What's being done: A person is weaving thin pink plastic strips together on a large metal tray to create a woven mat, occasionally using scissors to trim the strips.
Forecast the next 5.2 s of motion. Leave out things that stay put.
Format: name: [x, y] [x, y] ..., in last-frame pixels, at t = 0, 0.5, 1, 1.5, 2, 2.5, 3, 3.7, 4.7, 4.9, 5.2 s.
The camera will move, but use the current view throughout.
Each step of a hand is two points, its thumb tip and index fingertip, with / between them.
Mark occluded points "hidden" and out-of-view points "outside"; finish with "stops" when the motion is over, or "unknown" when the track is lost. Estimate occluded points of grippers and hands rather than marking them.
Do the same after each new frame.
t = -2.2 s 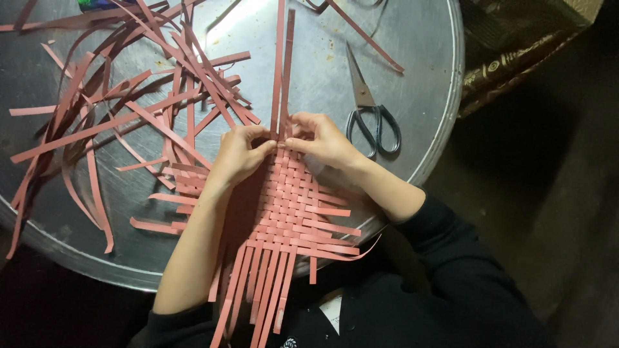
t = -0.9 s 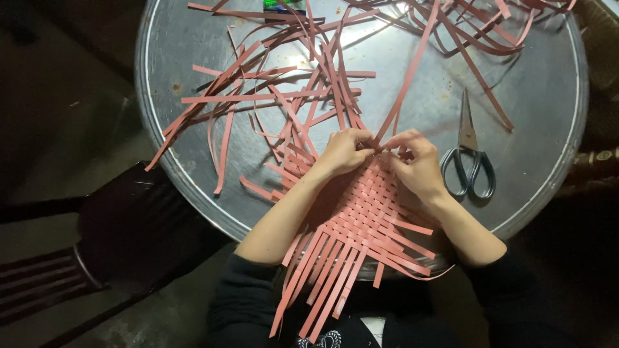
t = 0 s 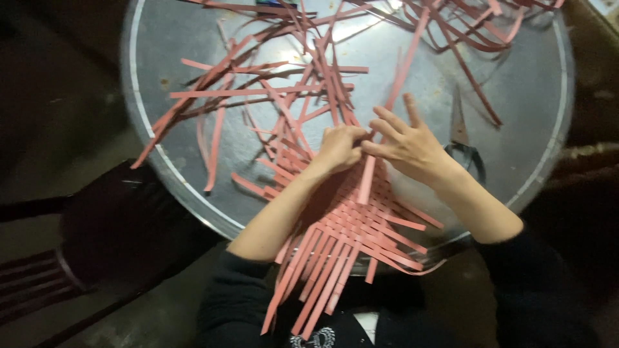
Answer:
right hand: [392, 140]/[366, 143] [374, 121]/[378, 134] [376, 126]/[381, 133] [400, 117]/[382, 128] [386, 122]/[377, 133] [382, 121]/[377, 127] [387, 139]/[387, 141] [378, 144]/[386, 153] [378, 148]/[383, 157] stops

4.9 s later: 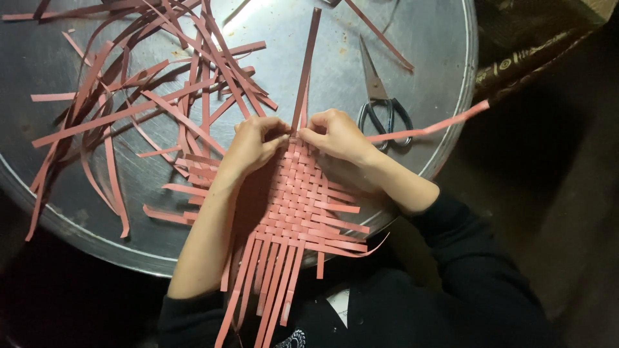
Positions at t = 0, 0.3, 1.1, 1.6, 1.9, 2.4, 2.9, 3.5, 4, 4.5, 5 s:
black-handled scissors: [378, 99] [378, 99] [378, 99] [378, 99] [380, 100] [398, 93] [391, 153] [370, 158] [366, 161] stops
left hand: [289, 141]/[292, 135] [286, 141]/[285, 137] [292, 140]/[292, 142] [294, 144]/[300, 142] [297, 144]/[301, 139] [294, 145]/[300, 139] [295, 143]/[303, 138] [296, 142]/[299, 143] [296, 140]/[297, 143] [303, 138]/[303, 140] [304, 138]/[304, 139]
right hand: [300, 134]/[307, 144] [298, 137]/[306, 144] [300, 137]/[305, 142] [295, 138]/[302, 144] [371, 115]/[392, 112] [402, 128]/[415, 104] [396, 177]/[404, 172] [368, 178]/[390, 172] [358, 176]/[386, 176] stops

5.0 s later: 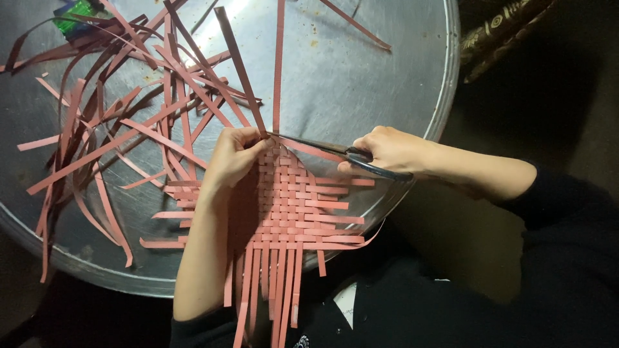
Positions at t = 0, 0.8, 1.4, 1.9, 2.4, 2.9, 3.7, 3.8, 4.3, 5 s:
pink woven mat: [272, 203] [282, 205] [287, 197] [280, 195] [274, 202] [267, 200] [265, 199] [265, 199] [262, 202] [262, 209]
black-handled scissors: [348, 153] [356, 153] [347, 145] [344, 140] [334, 100] [331, 82] [331, 76] stops
left hand: [282, 142]/[282, 143] [276, 139]/[278, 146] [271, 137]/[280, 139] [273, 132]/[281, 122] [269, 142]/[276, 141] [261, 140]/[267, 140] [263, 137]/[268, 136] [266, 137]/[269, 134] [257, 133]/[262, 134] [253, 168]/[249, 145]
right hand: [341, 170]/[373, 170] [348, 162]/[375, 172] [338, 156]/[370, 161] [338, 157]/[367, 157] [340, 125]/[363, 99] [355, 104]/[356, 74] [261, 131]/[262, 130] [263, 128]/[262, 129] [263, 132]/[269, 137] [262, 140]/[269, 142]

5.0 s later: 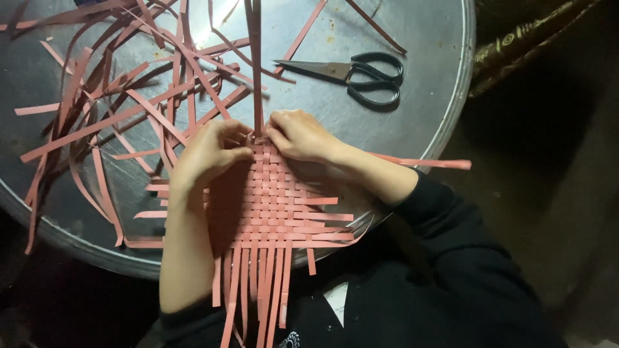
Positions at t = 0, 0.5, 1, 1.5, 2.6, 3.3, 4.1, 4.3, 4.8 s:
pink woven mat: [261, 201] [279, 195] [277, 195] [278, 195] [278, 199] stops
left hand: [256, 158]/[255, 134] [277, 142]/[273, 121] [265, 148]/[262, 131] [271, 144]/[267, 125] [264, 151]/[268, 145] [268, 152]/[271, 143] [263, 151]/[269, 146] [264, 151]/[271, 141] [262, 152]/[265, 145]
right hand: [268, 131]/[275, 134] [281, 134]/[286, 126] [273, 141]/[280, 133] [278, 145]/[296, 138] [273, 146]/[281, 144] [273, 149]/[275, 145] stops

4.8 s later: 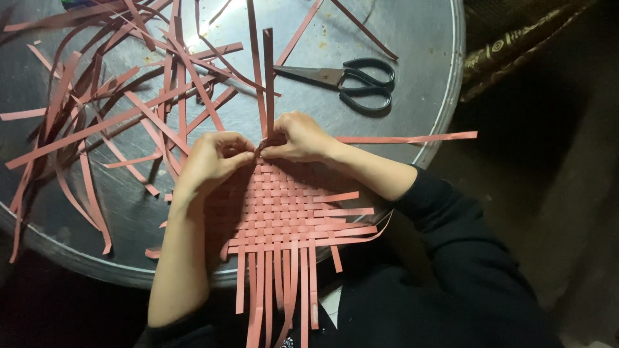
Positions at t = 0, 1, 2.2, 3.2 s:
left hand: [255, 157]/[258, 150] [257, 157]/[263, 137] [269, 140]/[268, 143] [267, 135]/[271, 140]
right hand: [263, 155]/[266, 149] [261, 158]/[264, 142] [292, 149]/[284, 137] [273, 139]/[272, 135]

